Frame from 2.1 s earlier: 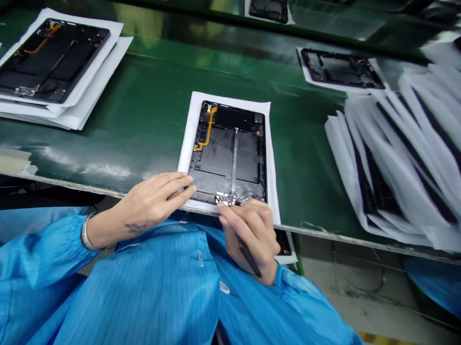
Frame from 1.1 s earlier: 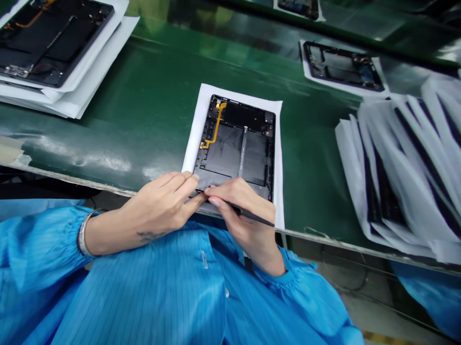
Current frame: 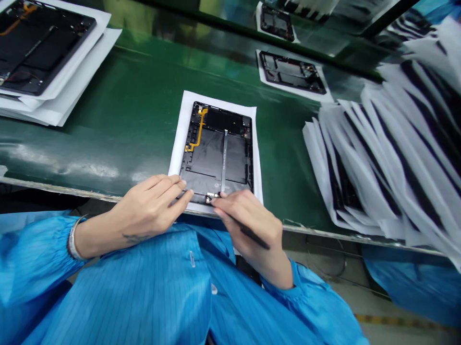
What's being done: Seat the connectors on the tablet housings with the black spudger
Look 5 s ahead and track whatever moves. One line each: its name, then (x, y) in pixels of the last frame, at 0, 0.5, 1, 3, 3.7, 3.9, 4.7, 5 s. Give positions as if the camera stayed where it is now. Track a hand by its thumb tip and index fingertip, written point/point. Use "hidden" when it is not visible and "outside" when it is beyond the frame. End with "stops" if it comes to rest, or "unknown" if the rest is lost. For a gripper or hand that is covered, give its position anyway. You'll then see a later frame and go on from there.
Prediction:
black spudger: (243, 228) (210, 223) (202, 216) (243, 208) hidden hidden (194, 215) (191, 216)
black tablet housing on white sheet: (218, 155) (218, 155) (225, 155) (0, 34) stops
black tablet housing on white sheet: (292, 73) (292, 73) (292, 73) (269, 52) (214, 156) stops
left hand: (180, 198)/(191, 191) (175, 199)/(174, 199) (184, 130)/(183, 116) (266, 19)/(256, 15) (213, 262)/(233, 198) (183, 221)/(209, 198) (173, 193)/(179, 199) (171, 189)/(175, 184)
right hand: (216, 212)/(209, 210) (209, 207)/(200, 204) (209, 199)/(201, 206) (245, 193)/(237, 196) unknown

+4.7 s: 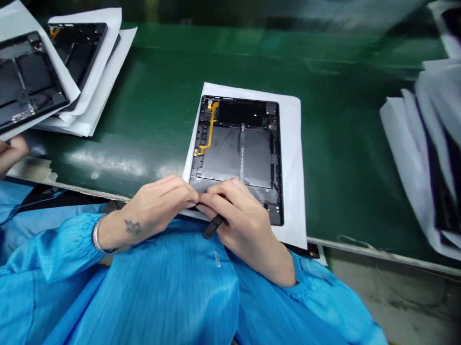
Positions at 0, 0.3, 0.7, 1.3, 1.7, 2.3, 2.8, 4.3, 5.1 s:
black spudger: (214, 225) (211, 226) (218, 231) (208, 237) (205, 237) (231, 218) hidden hidden (240, 272)
left hand: (190, 201)/(198, 208) (189, 197)/(192, 191) (190, 196)/(193, 197) (181, 203)/(189, 201) (174, 208)/(189, 198) (180, 211)/(189, 202) (192, 208)/(199, 180) (187, 208)/(195, 176) (180, 205)/(192, 199)
right hand: (210, 202)/(198, 206) (210, 200)/(200, 207) (208, 203)/(200, 199) (210, 210)/(196, 201) (208, 212)/(194, 201) (219, 231)/(209, 180) (212, 205)/(195, 196) (204, 204)/(195, 191) (216, 226)/(206, 219)

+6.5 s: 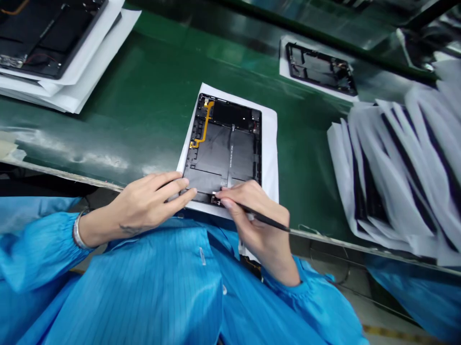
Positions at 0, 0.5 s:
black spudger: (256, 214) (246, 243)
left hand: (178, 197)/(191, 191) (194, 201)/(200, 192)
right hand: (220, 199)/(212, 201) (220, 213)/(210, 212)

